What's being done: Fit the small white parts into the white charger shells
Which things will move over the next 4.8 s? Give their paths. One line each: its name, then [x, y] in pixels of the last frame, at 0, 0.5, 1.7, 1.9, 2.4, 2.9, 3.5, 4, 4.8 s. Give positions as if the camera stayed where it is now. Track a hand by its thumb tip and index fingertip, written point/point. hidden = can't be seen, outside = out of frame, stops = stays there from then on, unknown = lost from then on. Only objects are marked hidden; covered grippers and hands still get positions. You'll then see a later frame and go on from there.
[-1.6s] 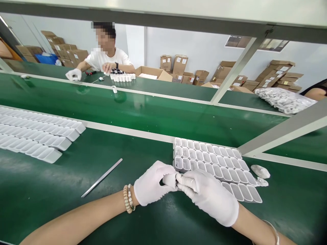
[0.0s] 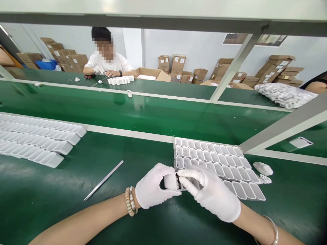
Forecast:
white charger shell: [171, 182] [173, 181] [192, 131] [194, 131] [206, 133] stops
white charger shell: hidden hidden [183, 183] [183, 183] [183, 183] [183, 183] [183, 183] [181, 182] [179, 188]
left hand: [179, 195]/[175, 175] [183, 200]/[177, 175] [178, 191]/[183, 176] [178, 190]/[183, 176] [169, 178]/[171, 175] [169, 172]/[170, 171] [170, 192]/[176, 170] [180, 193]/[176, 186] [178, 200]/[170, 193]
right hand: [182, 177]/[177, 179] [172, 199]/[169, 171] [186, 131]/[188, 130] [190, 131]/[192, 128] unknown

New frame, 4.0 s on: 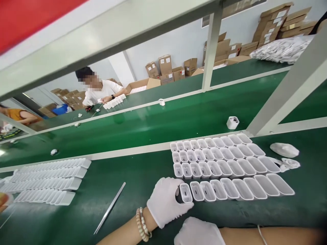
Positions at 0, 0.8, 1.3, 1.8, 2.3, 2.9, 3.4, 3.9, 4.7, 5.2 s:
white charger shell: [186, 194] [184, 202] [183, 205] [190, 216] [181, 215] [180, 203] [179, 200] [178, 200] [184, 197] [183, 203]
left hand: [191, 205]/[185, 198] [190, 214]/[180, 207] [182, 205]/[184, 204] [184, 212]/[193, 213] [186, 218]/[185, 208] [186, 211]/[183, 192] [188, 213]/[185, 184] [188, 213]/[182, 183] [189, 216]/[186, 186] [179, 207]/[177, 207]

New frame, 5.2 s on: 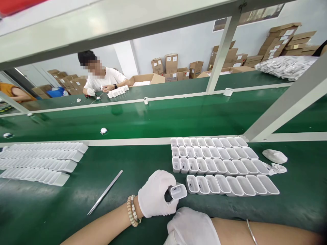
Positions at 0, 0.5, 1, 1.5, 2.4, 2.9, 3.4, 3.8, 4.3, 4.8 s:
white charger shell: [178, 192] [179, 191] [176, 191] [176, 190] [179, 189] [187, 188] [186, 184] [180, 185] [178, 188] [179, 191]
small white part with circuit board: [104, 131] [104, 131] [104, 131] [104, 131] [104, 131] [104, 131] [108, 160] [115, 214] [144, 205] [148, 200]
left hand: [173, 196]/[171, 196] [184, 212]/[172, 197] [182, 211]/[180, 179] [183, 210]/[182, 180] [188, 209]/[183, 184] [193, 205]/[187, 188] [193, 207]/[184, 194] [186, 200]/[181, 190] [187, 198]/[178, 193] [189, 199]/[179, 192]
right hand: outside [173, 235]/[179, 242] [174, 237]/[181, 241] [174, 238]/[182, 242] [172, 240]/[169, 230] [155, 141]/[153, 138] unknown

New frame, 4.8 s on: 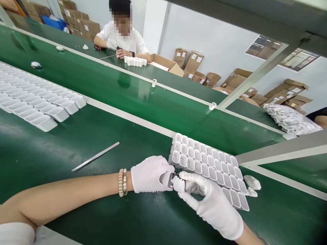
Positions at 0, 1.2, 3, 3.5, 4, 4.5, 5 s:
white charger shell: [167, 180] [166, 180] [189, 134] [257, 148] stops
small white part with circuit board: [178, 184] [175, 184] [190, 132] hidden hidden hidden hidden
white charger shell: [183, 179] [183, 179] [183, 179] [183, 179] [183, 179] [180, 177] [173, 180]
left hand: [175, 190]/[167, 181] [174, 190]/[162, 184] [173, 184]/[175, 168] [170, 182]/[175, 175] [168, 186]/[175, 178] [166, 192]/[174, 184] [167, 187]/[163, 186]
right hand: [179, 191]/[174, 182] [175, 191]/[171, 182] [187, 133]/[189, 131] [197, 129]/[197, 125] [135, 216]/[142, 217] [142, 224]/[143, 221] [135, 232]/[147, 228]

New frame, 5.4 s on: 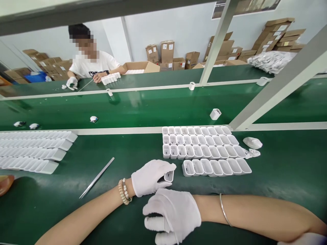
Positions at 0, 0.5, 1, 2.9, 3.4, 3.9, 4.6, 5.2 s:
white charger shell: [169, 175] [170, 175] [170, 177] hidden [152, 171] [150, 172] [148, 171] [145, 171]
small white part with circuit board: [93, 118] [93, 118] [93, 118] [150, 115] [193, 137] [192, 162] [192, 163] [189, 162]
right hand: outside/[153, 229] outside/[151, 231] outside/[142, 233] [132, 120]/[133, 119] [170, 153]/[172, 138] [176, 177]/[176, 163] [175, 177]/[176, 165] [174, 175]/[175, 164]

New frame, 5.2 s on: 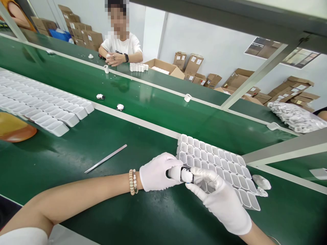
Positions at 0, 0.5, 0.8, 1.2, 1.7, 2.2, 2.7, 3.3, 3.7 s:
white charger shell: [176, 173] [179, 173] [188, 182] [229, 149] [220, 144] [212, 140] stops
small white part with circuit board: [186, 175] [184, 173] [184, 179] [216, 141] hidden hidden hidden hidden hidden
white charger shell: [199, 184] [199, 184] [199, 184] [199, 184] [182, 187] [183, 188] [184, 185] [180, 174] [179, 174]
small white part with circuit board: [120, 107] [120, 107] [120, 107] [120, 107] [120, 107] [146, 118] [154, 118] [213, 183] [206, 179]
left hand: [183, 184]/[184, 168] [182, 184]/[183, 166] [183, 192]/[184, 172] [191, 201]/[196, 181] [191, 205]/[181, 204] [194, 208]/[192, 195] [190, 205]/[193, 180] [183, 182]/[186, 169] [182, 182]/[188, 171]
right hand: [188, 185]/[189, 174] [181, 186]/[184, 186] [179, 187]/[180, 165] [205, 146]/[209, 137] [192, 127]/[194, 122] [154, 121]/[155, 119] [158, 119]/[158, 117] [195, 188]/[192, 170] [191, 188]/[188, 173]

